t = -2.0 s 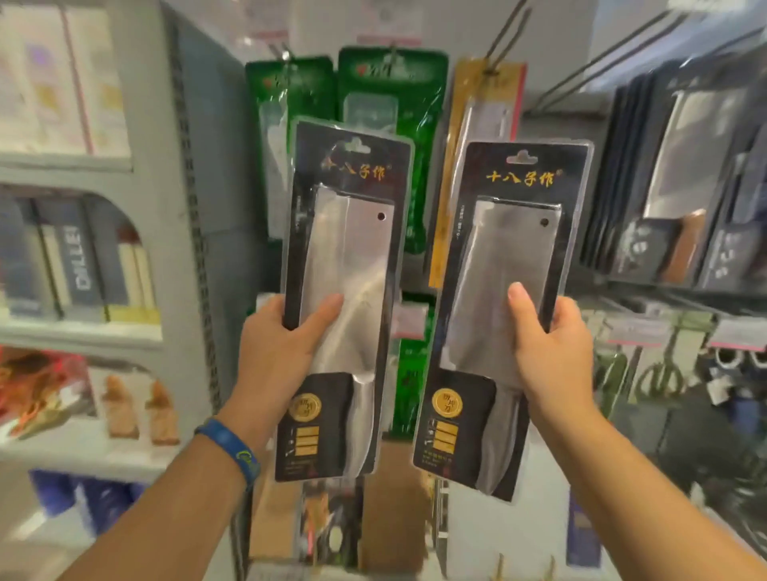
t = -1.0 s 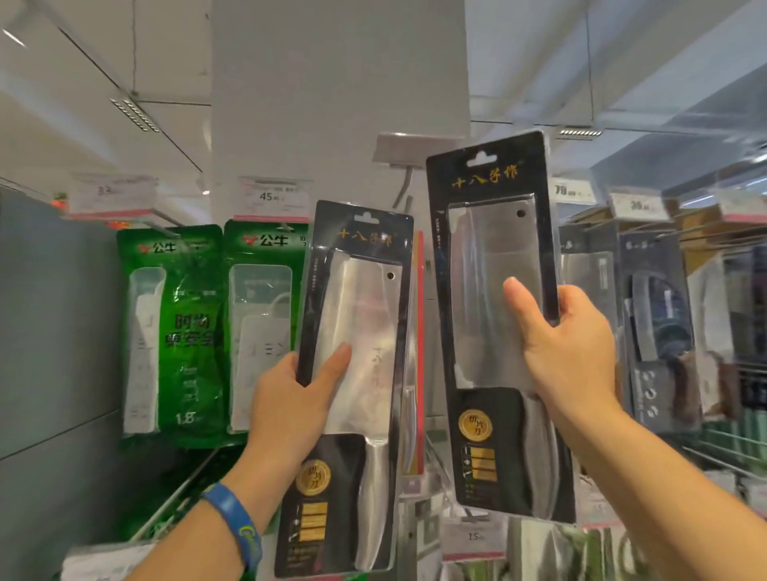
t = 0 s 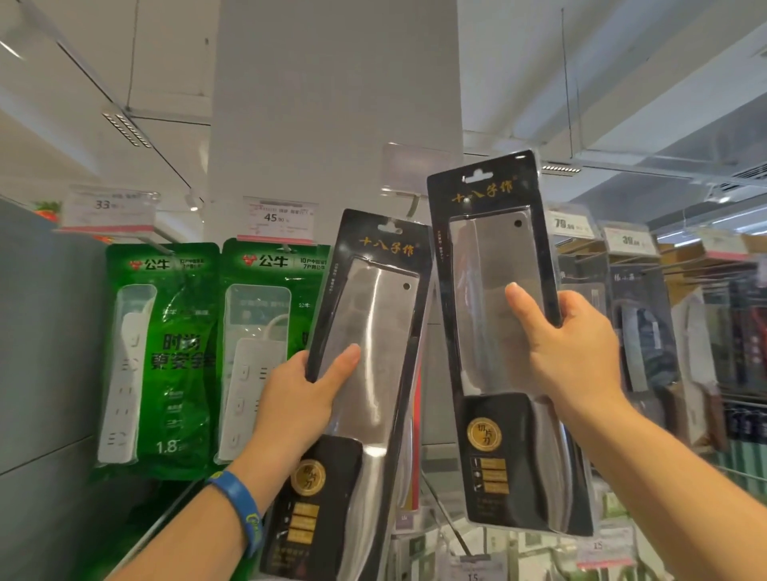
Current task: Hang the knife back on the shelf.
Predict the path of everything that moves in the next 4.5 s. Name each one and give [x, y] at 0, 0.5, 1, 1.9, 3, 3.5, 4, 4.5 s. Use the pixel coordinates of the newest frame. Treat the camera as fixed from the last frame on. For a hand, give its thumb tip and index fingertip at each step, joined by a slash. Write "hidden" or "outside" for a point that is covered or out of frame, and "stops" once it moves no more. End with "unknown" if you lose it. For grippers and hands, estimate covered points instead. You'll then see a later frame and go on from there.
packaged steel-handled cleaver: [357, 395] [363, 399] [353, 394] [337, 400] [350, 426] stops
packaged steel-handled cleaver: [506, 347] [519, 358] [528, 372] [521, 387] [488, 405] [451, 391] [420, 413] [406, 405]
white and pink flip-up price tag: [419, 168] [419, 168] [419, 168] [419, 168] [419, 168] [439, 189] [435, 193] [431, 196]
left hand: [353, 350]/[341, 358] [380, 355]/[352, 353] [360, 340]/[342, 355] [355, 330]/[324, 362] [379, 324]/[345, 303] [409, 189]/[405, 192] [415, 193]/[403, 199] [416, 201]/[409, 198]
right hand: [516, 287]/[531, 308] [532, 294]/[555, 341] [532, 303]/[574, 352] [524, 311]/[564, 353] [498, 332]/[515, 377] [467, 325]/[487, 371] [432, 347]/[454, 388] [412, 335]/[428, 362]

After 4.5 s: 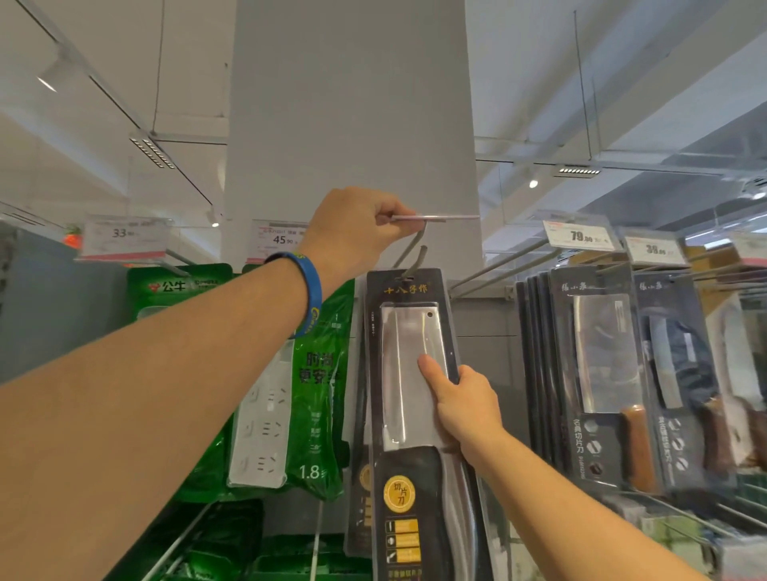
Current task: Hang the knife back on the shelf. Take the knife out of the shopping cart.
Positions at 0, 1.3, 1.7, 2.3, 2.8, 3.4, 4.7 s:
left hand: [423, 218]/[416, 215] outside unknown

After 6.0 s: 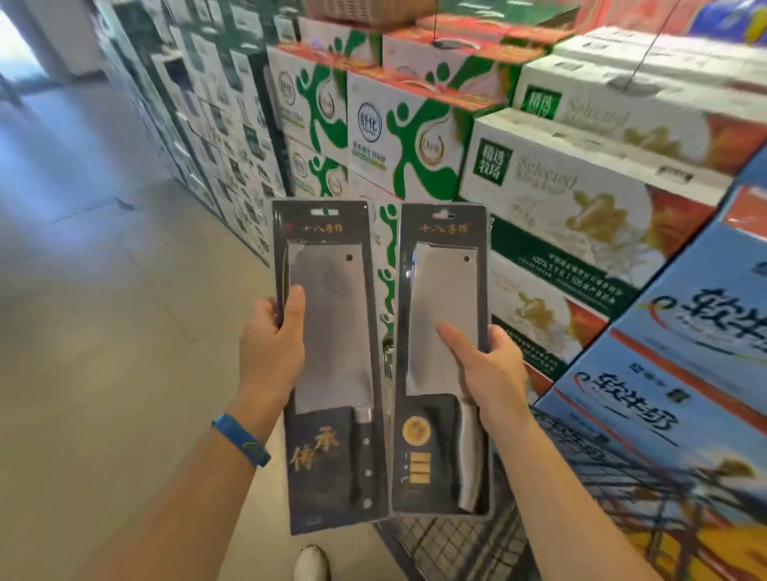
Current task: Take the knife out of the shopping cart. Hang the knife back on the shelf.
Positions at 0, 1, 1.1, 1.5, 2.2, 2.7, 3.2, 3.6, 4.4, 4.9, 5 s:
packaged black-handled cleaver: [330, 365] outside hidden hidden hidden hidden hidden hidden hidden hidden hidden

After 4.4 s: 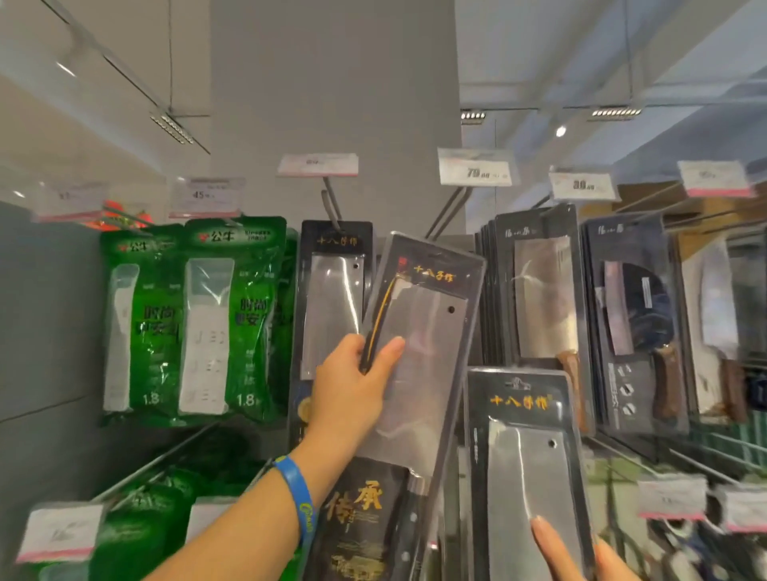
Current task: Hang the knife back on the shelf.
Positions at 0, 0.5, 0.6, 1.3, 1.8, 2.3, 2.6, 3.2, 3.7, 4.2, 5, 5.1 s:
packaged black-handled cleaver: hidden hidden hidden [442, 307] [411, 378] [407, 412] [428, 352] [426, 344] [425, 353] [437, 350] [424, 353] [434, 343]
packaged steel-handled cleaver: hidden hidden hidden [565, 498] [572, 510] [585, 448] [588, 393] [592, 417] [543, 400] [553, 423] [554, 344] [565, 326]

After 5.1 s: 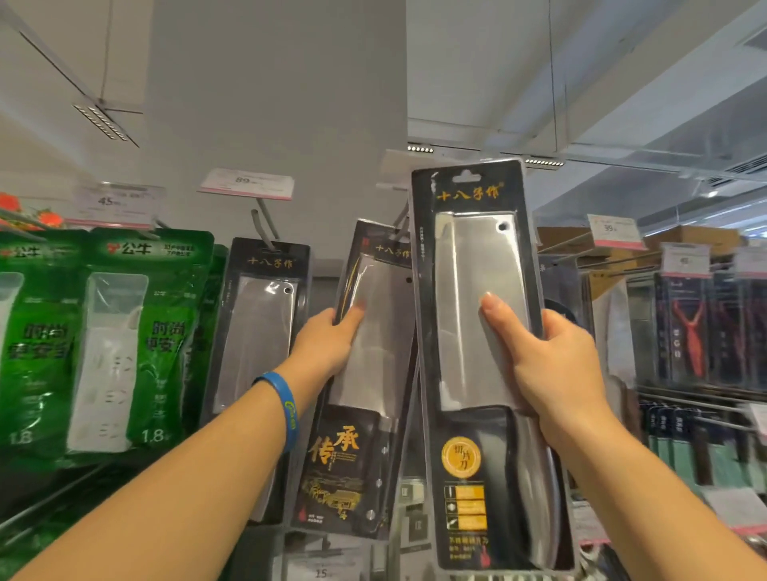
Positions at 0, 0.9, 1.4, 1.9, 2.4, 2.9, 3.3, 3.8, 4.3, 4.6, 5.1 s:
packaged black-handled cleaver: [366, 377] [370, 344] stops
packaged steel-handled cleaver: [489, 365] [438, 427] [328, 431] [288, 460] [278, 400] [253, 407] [273, 410] [243, 414] [243, 409] [280, 403] [285, 393]
white and pink flip-up price tag: [247, 183] [247, 183] [261, 184] [259, 186] [255, 180] [255, 183] [258, 186] stops
left hand: [361, 296]/[353, 324] [272, 274]/[260, 283] [240, 196]/[248, 173] [242, 181]/[247, 167] [245, 174]/[246, 172] [246, 180]/[245, 177] [239, 184]/[248, 179] stops
right hand: [488, 298]/[497, 320] [437, 385]/[452, 411] [336, 367]/[354, 412] [327, 370]/[327, 397] [276, 333]/[305, 381] [247, 337]/[288, 382] [267, 334]/[301, 383] [240, 335]/[274, 384] [237, 333]/[277, 375] [276, 329]/[294, 369] [280, 323]/[311, 348]

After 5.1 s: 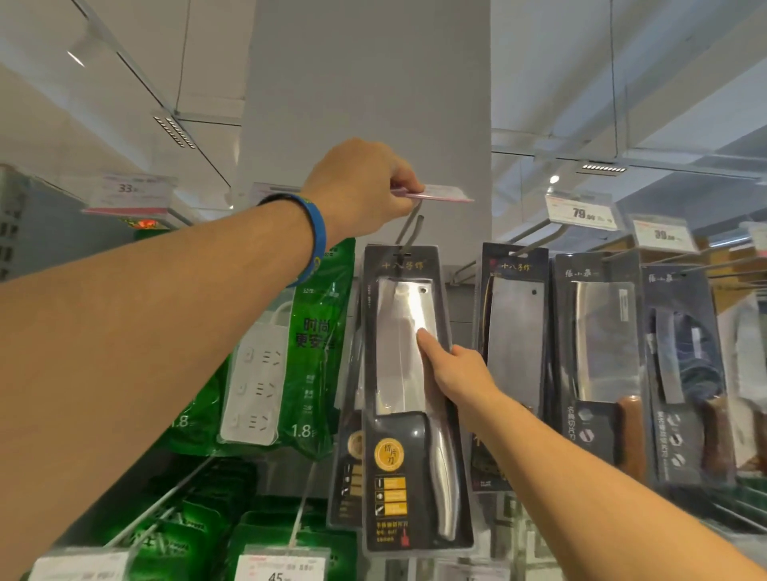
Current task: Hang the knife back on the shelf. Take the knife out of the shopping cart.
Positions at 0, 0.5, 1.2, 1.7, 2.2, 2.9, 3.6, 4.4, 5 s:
packaged steel-handled cleaver: [411, 395] [397, 385] [412, 454] hidden hidden hidden hidden hidden hidden
left hand: [414, 188]/[420, 177] [393, 221]/[413, 181] outside unknown
right hand: [420, 325]/[434, 351] [420, 375]/[442, 408] outside unknown

